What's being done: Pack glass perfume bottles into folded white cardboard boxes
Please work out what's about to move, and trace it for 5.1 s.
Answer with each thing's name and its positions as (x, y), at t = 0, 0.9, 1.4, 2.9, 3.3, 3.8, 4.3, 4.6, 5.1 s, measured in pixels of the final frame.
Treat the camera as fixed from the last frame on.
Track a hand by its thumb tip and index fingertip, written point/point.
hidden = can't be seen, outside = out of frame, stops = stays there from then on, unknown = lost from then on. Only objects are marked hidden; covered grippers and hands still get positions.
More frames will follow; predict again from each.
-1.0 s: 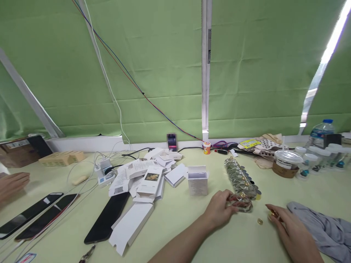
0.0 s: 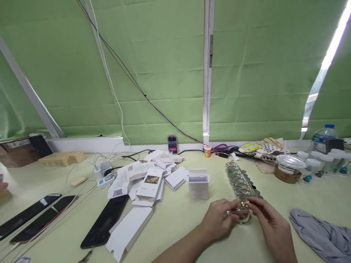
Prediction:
clear glass perfume bottle: (240, 213) (240, 213) (241, 213) (240, 212) (240, 210) (233, 208) (200, 180) (200, 183) (201, 185)
gold bottle cap: hidden hidden hidden (241, 203) (241, 204) (236, 202) (206, 179) (205, 180) (205, 182)
left hand: (237, 217)/(241, 201) (238, 219)/(242, 202) (238, 219)/(242, 203) (236, 217)/(240, 206) (237, 219)/(239, 205) (186, 185)/(180, 178) (198, 193)/(196, 181) stops
right hand: (251, 205)/(248, 200) (249, 205)/(245, 200) (254, 208)/(252, 197) (238, 213)/(236, 195) (242, 212)/(237, 196) (241, 208)/(235, 193) (208, 182)/(201, 171) (207, 185)/(200, 175) (209, 183)/(203, 179)

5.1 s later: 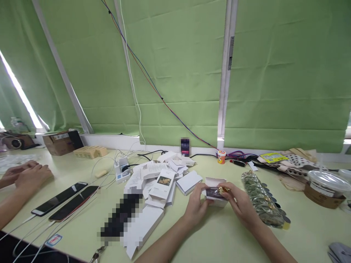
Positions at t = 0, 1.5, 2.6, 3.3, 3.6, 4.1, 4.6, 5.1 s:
clear glass perfume bottle: (216, 193) (213, 187) (213, 186) hidden hidden hidden hidden hidden
gold bottle cap: (221, 191) (213, 186) (213, 186) hidden hidden hidden hidden hidden
left hand: (209, 201)/(210, 189) (210, 195)/(200, 181) (209, 194)/(204, 182) (210, 197)/(210, 190) (210, 197)/(210, 190) (210, 196)/(209, 186) (210, 195)/(208, 187) (210, 194)/(210, 190)
right hand: (225, 192)/(219, 187) (230, 191)/(221, 181) (221, 192)/(217, 186) (224, 186)/(226, 183) (225, 187)/(226, 184) (226, 187)/(223, 188) (224, 186)/(221, 185) (229, 183)/(221, 179)

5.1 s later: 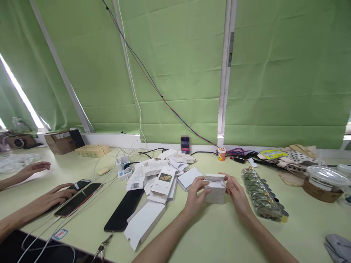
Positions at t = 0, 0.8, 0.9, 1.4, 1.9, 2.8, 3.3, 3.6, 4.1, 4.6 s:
left hand: (209, 190)/(210, 185) (210, 190)/(210, 184) (210, 190)/(208, 184) (209, 190)/(211, 183) (209, 189)/(211, 183) (209, 192)/(205, 181) (214, 196)/(208, 174) (212, 196)/(210, 176) (209, 196)/(214, 179) (210, 196)/(206, 172)
right hand: (228, 179)/(221, 175) (220, 184)/(215, 181) (220, 184)/(214, 181) (220, 185)/(213, 182) (222, 189)/(214, 183) (223, 189)/(217, 178) (221, 189)/(220, 176) (221, 188)/(220, 178) (221, 189)/(219, 178) (220, 191)/(223, 174)

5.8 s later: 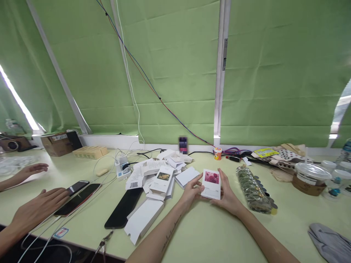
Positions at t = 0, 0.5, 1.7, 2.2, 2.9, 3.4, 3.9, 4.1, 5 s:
white box with red flower picture: (211, 184) (212, 184) (205, 159) (210, 157) stops
white box with yellow flower picture: (161, 181) (161, 181) (161, 181) (161, 184) (204, 177) (215, 184) (205, 176) (203, 173) (206, 176)
left hand: (205, 186)/(203, 174) (207, 189)/(204, 175) (212, 204)/(213, 200) unknown
right hand: (211, 199)/(219, 169) (212, 195)/(220, 169) (204, 160)/(202, 153) (169, 171)/(171, 171) (214, 165)/(217, 160) (229, 174)/(233, 171) (220, 181)/(218, 172) (213, 186)/(213, 172) (216, 184)/(215, 176)

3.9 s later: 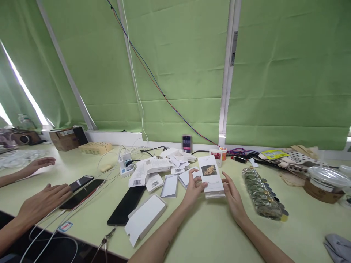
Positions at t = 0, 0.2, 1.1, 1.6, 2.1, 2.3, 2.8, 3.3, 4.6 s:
white box with yellow flower picture: (211, 177) (208, 174) (212, 177) (215, 184) (214, 178) (214, 176) (211, 181) (219, 183) (211, 181)
left hand: (208, 182)/(199, 170) (205, 179)/(198, 165) (211, 189)/(206, 170) (205, 180)/(207, 174) (211, 190)/(210, 175) (210, 190)/(200, 168) (202, 178)/(200, 171) (208, 197)/(213, 200) (205, 180)/(207, 178)
right hand: (226, 182)/(224, 173) (219, 188)/(218, 173) (222, 185)/(220, 178) (227, 182)/(226, 190) (226, 181)/(223, 184) (223, 184)/(219, 185) (220, 186)/(215, 184) (229, 186)/(234, 176) (217, 191)/(217, 173)

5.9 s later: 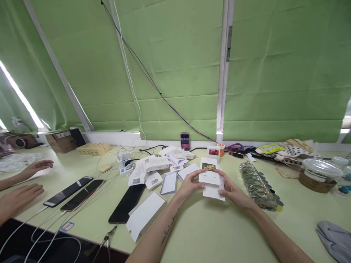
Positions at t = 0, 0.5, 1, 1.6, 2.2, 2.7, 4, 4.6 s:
white box with yellow flower picture: (211, 178) (212, 177) (213, 176) (208, 170) stops
left hand: (207, 188)/(206, 170) (205, 181)/(205, 165) (209, 185)/(207, 169) (206, 184)/(204, 168) (208, 186)/(207, 169) (208, 186)/(207, 170) (211, 189)/(209, 172) (211, 188)/(210, 174)
right hand: (221, 191)/(214, 169) (221, 183)/(215, 169) (222, 180)/(217, 168) (219, 187)/(217, 165) (217, 181)/(217, 166) (218, 180)/(217, 165) (222, 178)/(218, 169) (218, 182)/(218, 170)

